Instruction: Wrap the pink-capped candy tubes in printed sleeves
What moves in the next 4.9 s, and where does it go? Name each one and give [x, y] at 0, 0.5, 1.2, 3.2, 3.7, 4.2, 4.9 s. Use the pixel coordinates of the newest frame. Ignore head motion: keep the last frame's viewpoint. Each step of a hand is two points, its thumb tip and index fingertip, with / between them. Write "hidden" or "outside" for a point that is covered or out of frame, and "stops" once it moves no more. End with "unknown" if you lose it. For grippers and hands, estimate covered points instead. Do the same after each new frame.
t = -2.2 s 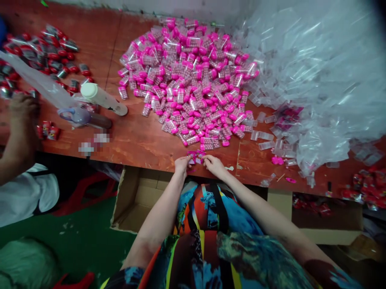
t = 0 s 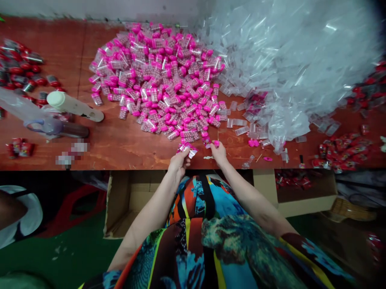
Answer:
pink-capped candy tube: [213, 144] [208, 145] [208, 145] [200, 152] [201, 151] [199, 155] [162, 152]
pink printed sleeve: [192, 153] [197, 151] [198, 148] [199, 152] [200, 151] [199, 155] [163, 152]
left hand: [192, 147]/[188, 153] [198, 146]/[195, 151] [195, 140]/[192, 145] [199, 149]/[200, 151] [203, 148]/[199, 148] [203, 149]/[199, 154] [168, 149]/[171, 154]
right hand: [208, 143]/[210, 141] [199, 150]/[202, 144] [206, 143]/[203, 143] [197, 159]/[199, 146] [198, 155]/[199, 146] [200, 158]/[196, 150] [204, 142]/[199, 141]

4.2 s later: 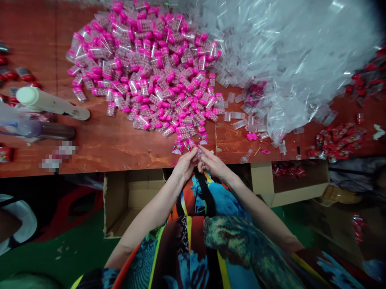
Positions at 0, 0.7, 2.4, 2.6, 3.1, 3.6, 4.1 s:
pink-capped candy tube: [197, 153] [157, 150] [154, 151] stops
pink-capped candy tube: [203, 137] [201, 137] hidden [214, 135] [210, 138] [207, 142] [208, 140]
pink printed sleeve: [197, 153] [159, 151] [155, 151] stops
pink printed sleeve: hidden hidden [202, 139] [205, 139] [200, 142] [198, 150] [200, 149]
left hand: [200, 146]/[197, 152] [163, 148]/[167, 152] [201, 142]/[203, 140] [204, 144]/[207, 142] [199, 148]/[201, 143] [204, 147]/[196, 156] [197, 147]/[197, 151]
right hand: [197, 156]/[193, 147] [200, 138]/[196, 137] unknown

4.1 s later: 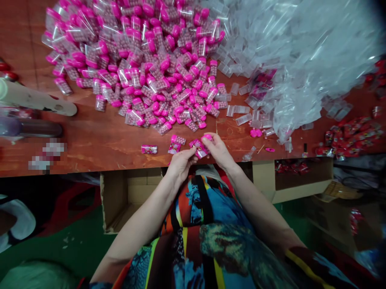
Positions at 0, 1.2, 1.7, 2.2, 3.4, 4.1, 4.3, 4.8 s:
pink-capped candy tube: [207, 140] [200, 149] [201, 152] [199, 151] [191, 151] [181, 153] [154, 153] [149, 150]
pink printed sleeve: [199, 149] [194, 144] [198, 150] [198, 151] [191, 151] [181, 153] [155, 154] [151, 150]
left hand: [196, 147]/[195, 152] [198, 146]/[198, 150] [203, 146]/[200, 154] [200, 146]/[199, 153] [190, 141]/[187, 150] [184, 154]/[184, 165] [158, 150]/[163, 154] [172, 153]/[175, 153]
right hand: [201, 140]/[204, 137] [199, 150]/[201, 146] [199, 156]/[199, 147] [196, 154]/[196, 147] unknown

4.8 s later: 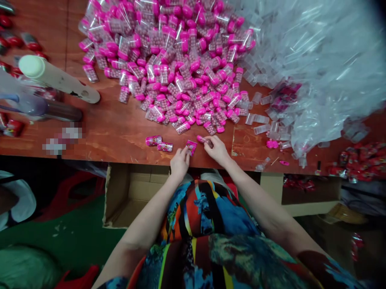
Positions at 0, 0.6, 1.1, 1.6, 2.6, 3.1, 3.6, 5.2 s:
pink-capped candy tube: [204, 140] [217, 150] [218, 145] [214, 148] [214, 154] [212, 155] [208, 155] [206, 154]
pink printed sleeve: [189, 149] [196, 147] [207, 154] [201, 155] [201, 151] [203, 152] [206, 153] [206, 154]
left hand: [187, 152]/[190, 153] [193, 152]/[198, 149] [203, 152]/[202, 153] [204, 151]/[198, 156] [200, 145]/[198, 149] [203, 141]/[200, 147] [200, 148]/[202, 150] [209, 152]/[206, 158]
right hand: [204, 144]/[202, 141] [208, 147]/[213, 148] [206, 148]/[213, 141] [209, 147]/[210, 145] [207, 162]/[209, 153] [205, 164]/[209, 153] [204, 162]/[209, 149] [203, 162]/[205, 145]

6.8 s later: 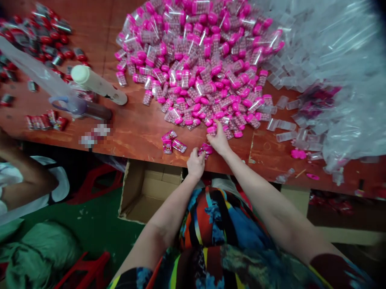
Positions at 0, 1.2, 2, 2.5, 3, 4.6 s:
pink-capped candy tube: [212, 129] [232, 157] [236, 157] [222, 162] [219, 163] [222, 165]
pink printed sleeve: [202, 151] [222, 160] [215, 159] [215, 158] [218, 162] [222, 165]
left hand: [206, 157]/[208, 156] [228, 161]/[221, 166] [213, 156]/[212, 159] [209, 154]/[212, 157] [216, 153]/[216, 158] [221, 151]/[218, 162]
right hand: [208, 136]/[210, 124] [224, 161]/[227, 150] [232, 155]/[234, 156] [224, 156]/[221, 156] stops

